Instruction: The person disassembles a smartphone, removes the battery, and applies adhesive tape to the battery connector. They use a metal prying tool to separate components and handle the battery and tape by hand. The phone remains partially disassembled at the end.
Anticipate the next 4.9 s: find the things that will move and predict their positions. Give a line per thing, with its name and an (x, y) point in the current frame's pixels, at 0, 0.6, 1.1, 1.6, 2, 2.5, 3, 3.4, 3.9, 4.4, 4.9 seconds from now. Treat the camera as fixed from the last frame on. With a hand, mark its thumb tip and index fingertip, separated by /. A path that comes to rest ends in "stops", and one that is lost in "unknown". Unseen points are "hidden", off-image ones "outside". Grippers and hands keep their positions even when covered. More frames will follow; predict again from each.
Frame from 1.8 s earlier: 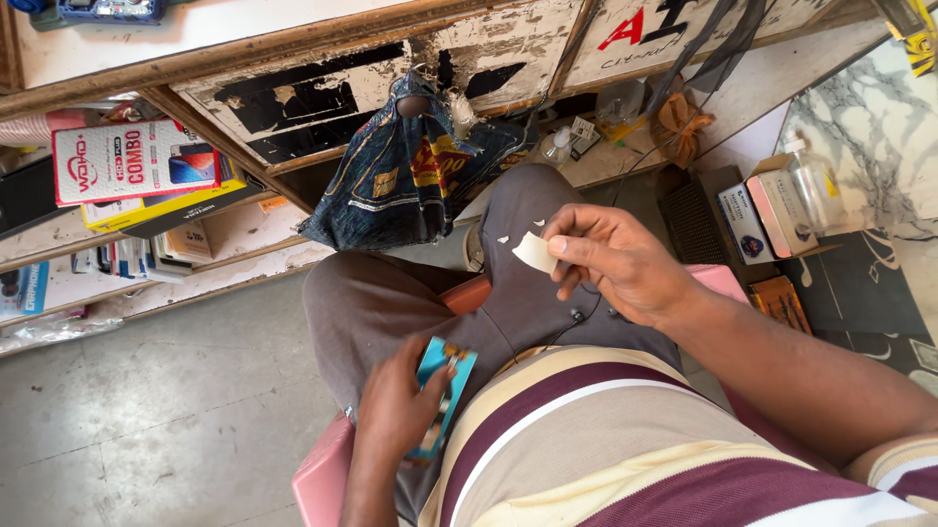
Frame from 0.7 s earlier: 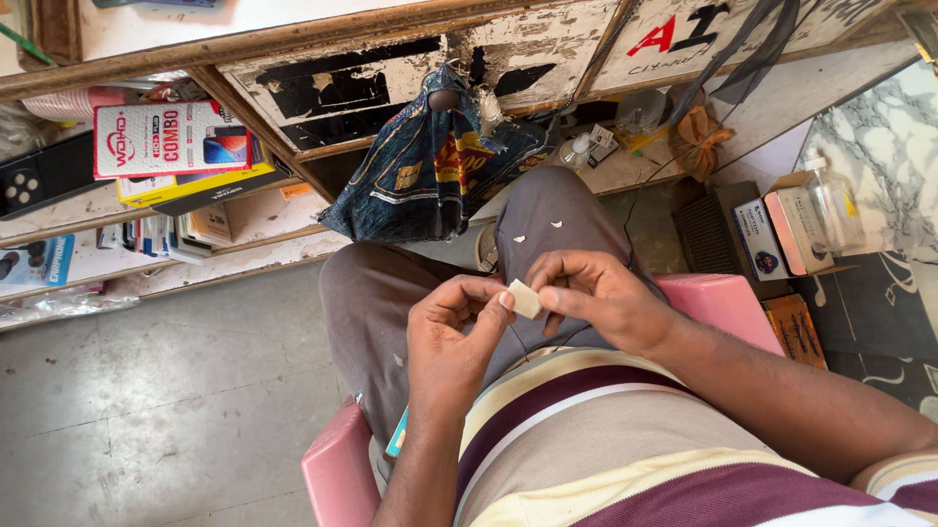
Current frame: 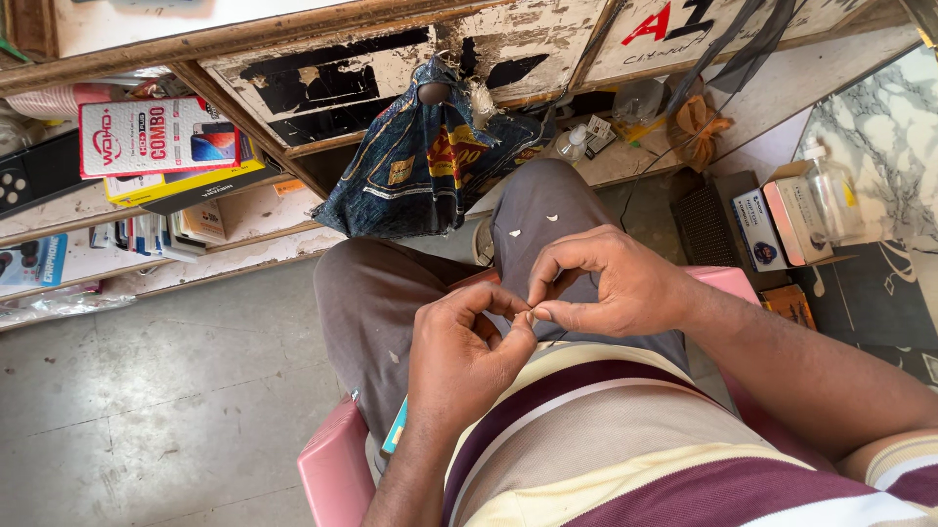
cream adhesive tape strip: (529, 316) (527, 316) (529, 315) (525, 320) (524, 312) (523, 300) (524, 306) (522, 304) (515, 302) (494, 290) (500, 307)
small cream tape scrap: hidden hidden hidden hidden hidden hidden hidden hidden (538, 316) (555, 322) (619, 147)
left hand: (524, 316)/(522, 315) (516, 300)/(519, 301) (517, 297)/(519, 298) (513, 292)/(516, 298) (515, 294)/(516, 298) (521, 305)/(521, 299) (521, 296)/(525, 301) (519, 294)/(523, 302) (515, 292)/(518, 298) (493, 285)/(497, 298) (498, 303)/(498, 316)
right hand: (546, 315)/(541, 301) (538, 308)/(534, 290) (543, 306)/(538, 293) (542, 314)/(539, 296) (544, 312)/(535, 298) (544, 303)/(540, 292) (545, 311)/(543, 299) (552, 320)/(547, 304) (553, 330)/(551, 318) (571, 322)/(570, 309) outside

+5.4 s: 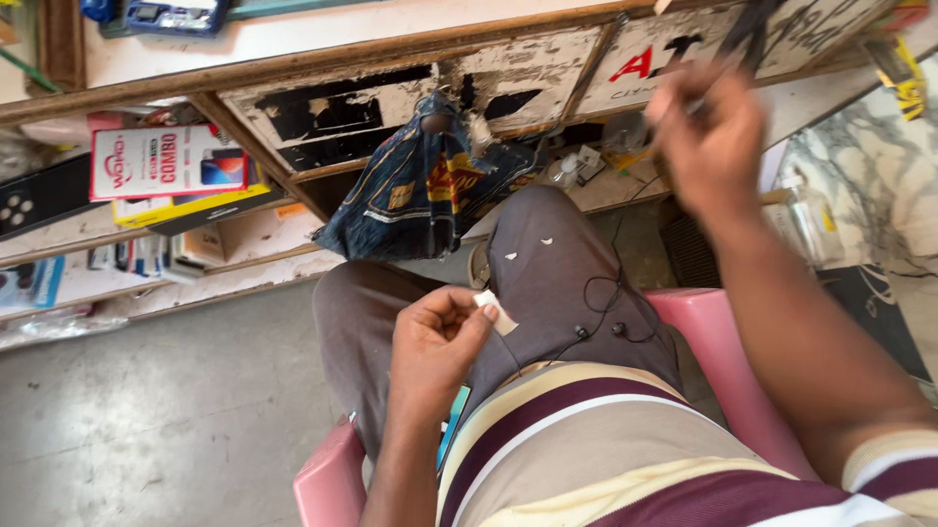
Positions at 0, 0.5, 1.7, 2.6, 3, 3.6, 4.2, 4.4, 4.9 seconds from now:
blue-backed phone display panel: (453, 420) (453, 420) (445, 421) (472, 402) (473, 401) stops
cream adhesive tape strip: (495, 312) (508, 311) (473, 362) (496, 356) (491, 347) (492, 342) (495, 346) stops
left hand: (492, 312)/(493, 308) (507, 312)/(502, 305) (436, 408)/(417, 390) (466, 381)/(461, 373) (469, 375)/(464, 367) stops
right hand: (635, 111)/(647, 109) (526, 319)/(521, 311) (481, 360)/(485, 358) (504, 357)/(509, 353) (506, 348)/(512, 338) (505, 347)/(516, 337) (510, 351)/(513, 341) stops

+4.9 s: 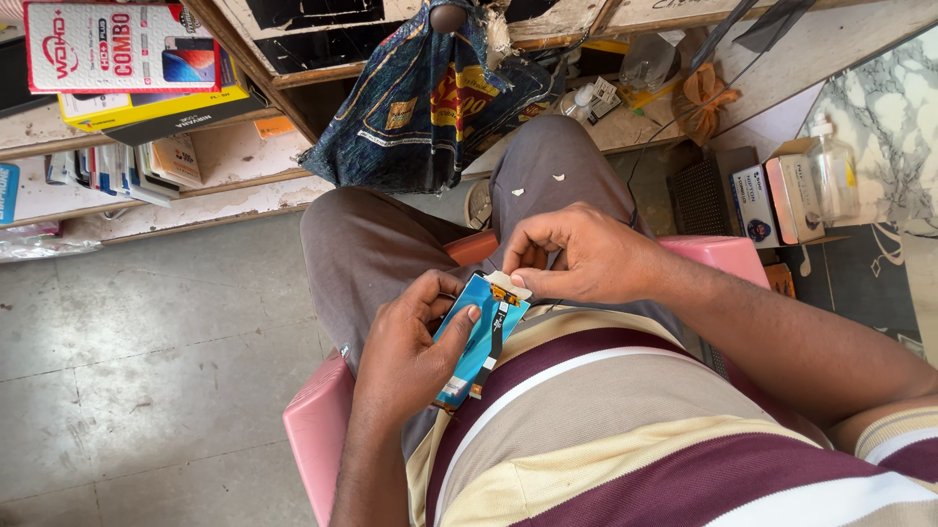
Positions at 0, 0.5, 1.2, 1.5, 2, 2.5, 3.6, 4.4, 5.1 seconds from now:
left hand: (473, 311)/(465, 302) (473, 311)/(468, 303) (480, 314)/(474, 305) (483, 314)/(477, 306) (486, 315)/(476, 305) (484, 318)/(476, 306) (487, 314)/(481, 307) (490, 318)/(484, 307) (487, 316)/(493, 277)

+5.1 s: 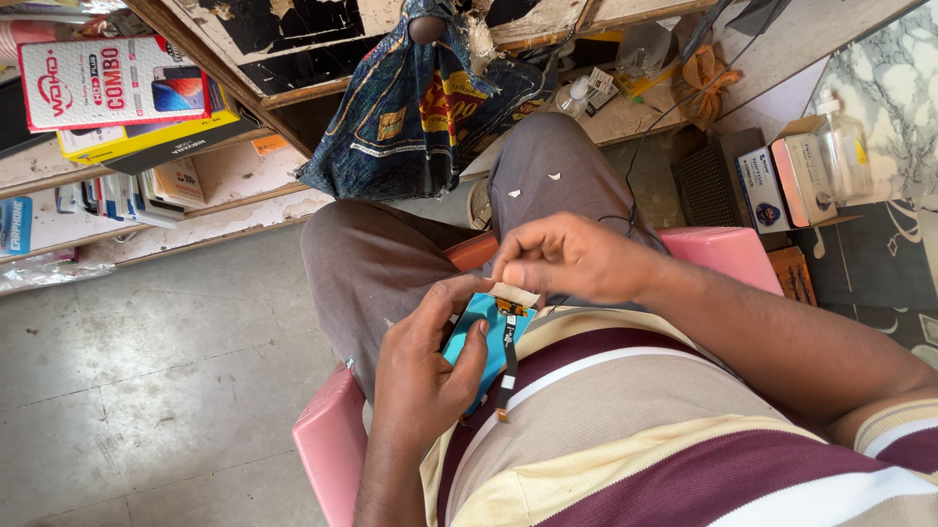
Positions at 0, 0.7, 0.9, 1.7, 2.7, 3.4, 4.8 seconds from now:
blue-backed phone display panel: (488, 347) (490, 352) (489, 347) (428, 254) (477, 305) stops
cream adhesive tape strip: (514, 296) (516, 303) (516, 290) (373, 198) (462, 387) (495, 373) (491, 374)
left hand: (482, 322)/(486, 283) (484, 327)/(488, 287) (486, 321)/(481, 262) (394, 243)/(362, 226) (432, 271)/(510, 266) (451, 297)/(502, 244) (464, 301)/(491, 237)
right hand: (509, 280)/(497, 287) (517, 297)/(503, 299) (522, 280)/(504, 286) (500, 318)/(466, 256) (525, 240)/(498, 198) (519, 223)/(521, 198) (508, 242)/(514, 204)

